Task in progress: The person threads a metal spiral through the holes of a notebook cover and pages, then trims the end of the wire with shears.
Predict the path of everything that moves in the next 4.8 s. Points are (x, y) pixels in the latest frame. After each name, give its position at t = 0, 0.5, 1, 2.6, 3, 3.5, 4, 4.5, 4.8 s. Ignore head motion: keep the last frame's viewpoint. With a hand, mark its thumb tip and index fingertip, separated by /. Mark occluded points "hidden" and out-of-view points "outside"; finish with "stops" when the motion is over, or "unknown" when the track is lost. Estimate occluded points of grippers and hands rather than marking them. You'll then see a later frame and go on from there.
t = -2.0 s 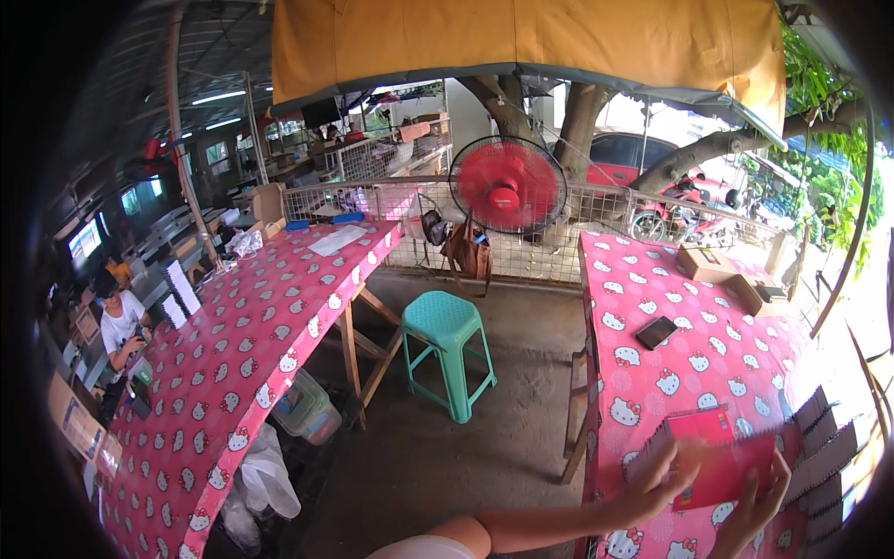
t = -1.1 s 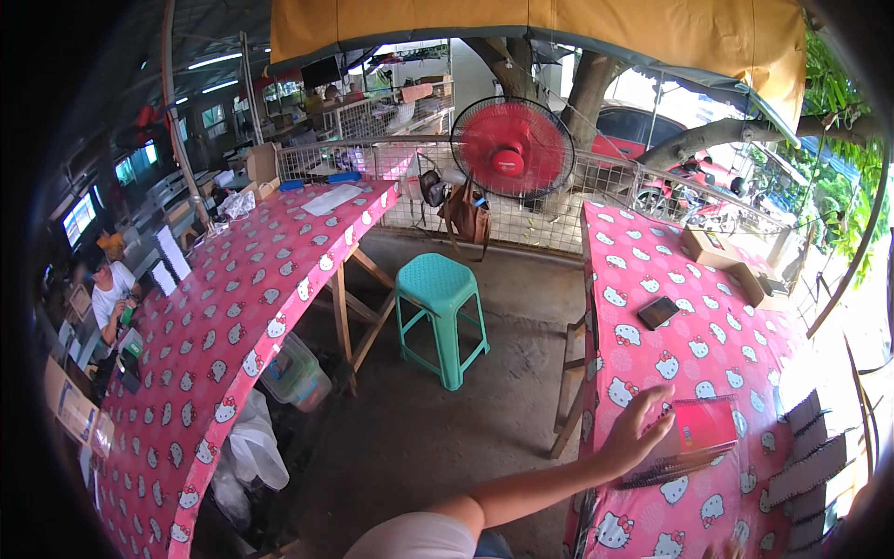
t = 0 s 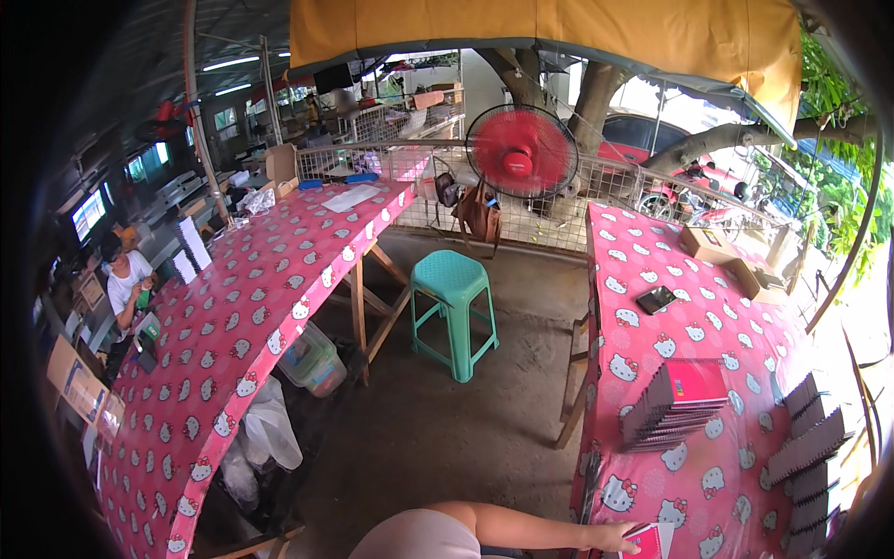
pink spiral notebook: (641, 544) (643, 533) (652, 539) hidden hidden hidden hidden (647, 551) outside
left hand: (635, 550)/(638, 527) (636, 546)/(645, 510) (635, 549)/(668, 526) outside outside outside outside outside outside

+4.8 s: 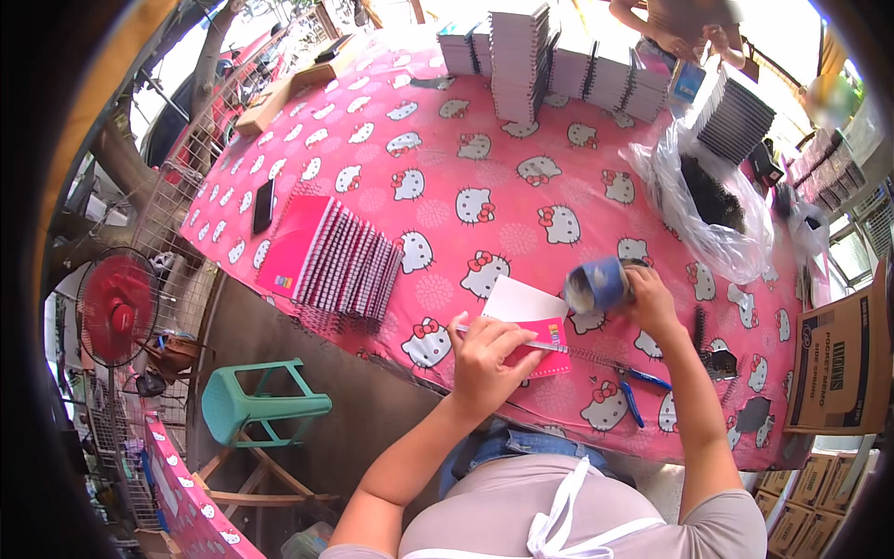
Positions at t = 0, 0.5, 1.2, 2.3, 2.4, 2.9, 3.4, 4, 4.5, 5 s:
pink spiral notebook: (531, 349) (518, 333) (497, 323) (459, 388) (441, 409) (425, 428) (407, 401) (295, 259) (291, 243) (291, 243)
pink spiral notebook: hidden hidden hidden hidden hidden (493, 347) (493, 347) (493, 347) (493, 347) (527, 354)
blue slipper: (603, 285) (564, 292) (540, 250) hidden hidden (577, 272) stops
left hand: (538, 355)/(531, 336) (527, 345)/(519, 315) (493, 309)/(493, 293) (453, 350)/(456, 314) (416, 351)/(443, 312) (447, 395)/(444, 389) (458, 387)/(443, 382) (237, 285)/(260, 251) (289, 349)/(297, 318) (519, 354)/(494, 328)
right hand: (622, 302)/(625, 271) (584, 300)/(581, 275) (561, 274)/(556, 246) (467, 327)/(459, 313) (440, 358)/(436, 344) (455, 386)/(465, 386) (478, 387)/(480, 382) (323, 208)/(321, 191) (554, 287)/(565, 271) (544, 354)/(553, 331)

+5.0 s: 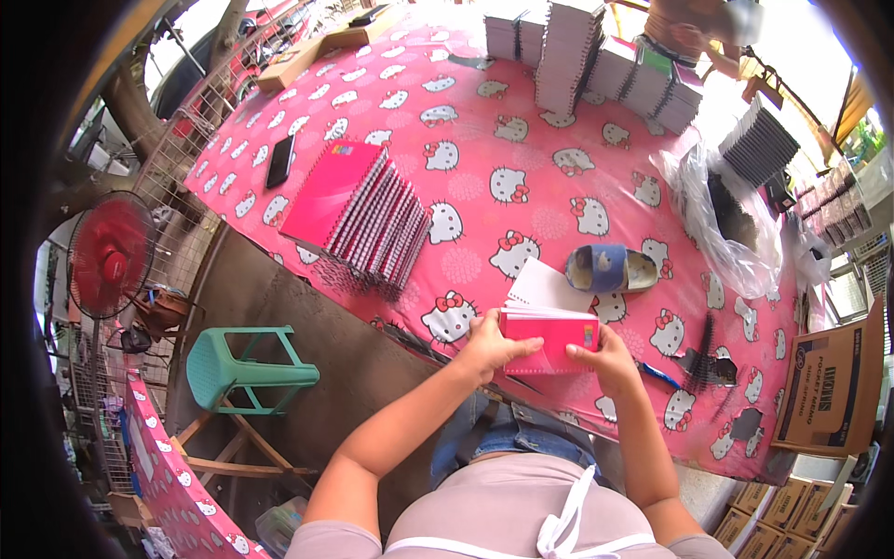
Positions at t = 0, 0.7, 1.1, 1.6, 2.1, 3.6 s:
pink spiral notebook: (550, 344) (572, 298) (563, 304) (536, 313) (551, 316) hidden
left hand: (544, 343)/(516, 314) (564, 304)/(529, 259) (552, 321)/(534, 263) (532, 349)/(485, 269) (543, 354)/(520, 281) (544, 293)/(507, 280)
right hand: (568, 346)/(576, 324) (590, 308)/(587, 294) (586, 327)/(587, 311) (579, 308)/(586, 288) (584, 308)/(592, 290) (547, 291)/(545, 277)

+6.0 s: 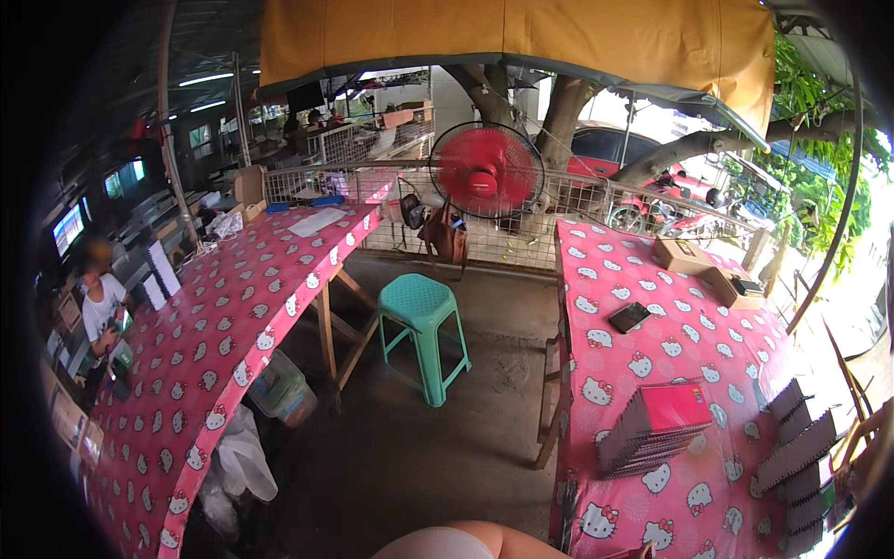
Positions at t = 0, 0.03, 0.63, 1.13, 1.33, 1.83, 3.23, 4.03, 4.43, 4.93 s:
pink spiral notebook: hidden hidden hidden hidden hidden hidden hidden (633, 556) outside outside
left hand: outside outside outside outside outside outside outside (640, 551)/(661, 545) (648, 555)/(658, 555) (651, 557)/(660, 552)
right hand: outside outside outside outside outside outside outside outside outside (660, 555)/(669, 547)

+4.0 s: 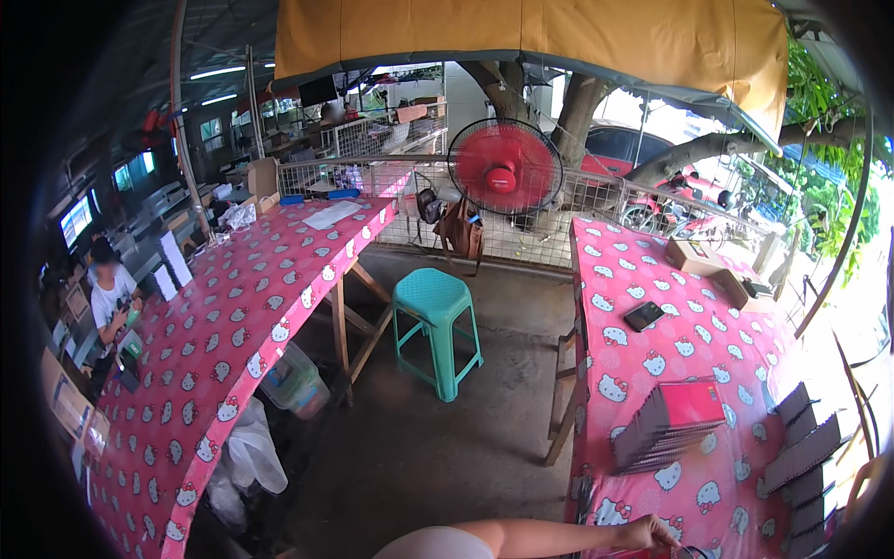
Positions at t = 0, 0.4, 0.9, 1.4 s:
pink spiral notebook: (645, 553) (644, 558) outside outside
blue slipper: (691, 553) (696, 556) (703, 558) outside
left hand: (653, 548)/(673, 543) (660, 553)/(669, 553) (666, 553)/(674, 548) outside/(635, 558)
right hand: outside outside (675, 551)/(683, 544) outside/(644, 558)

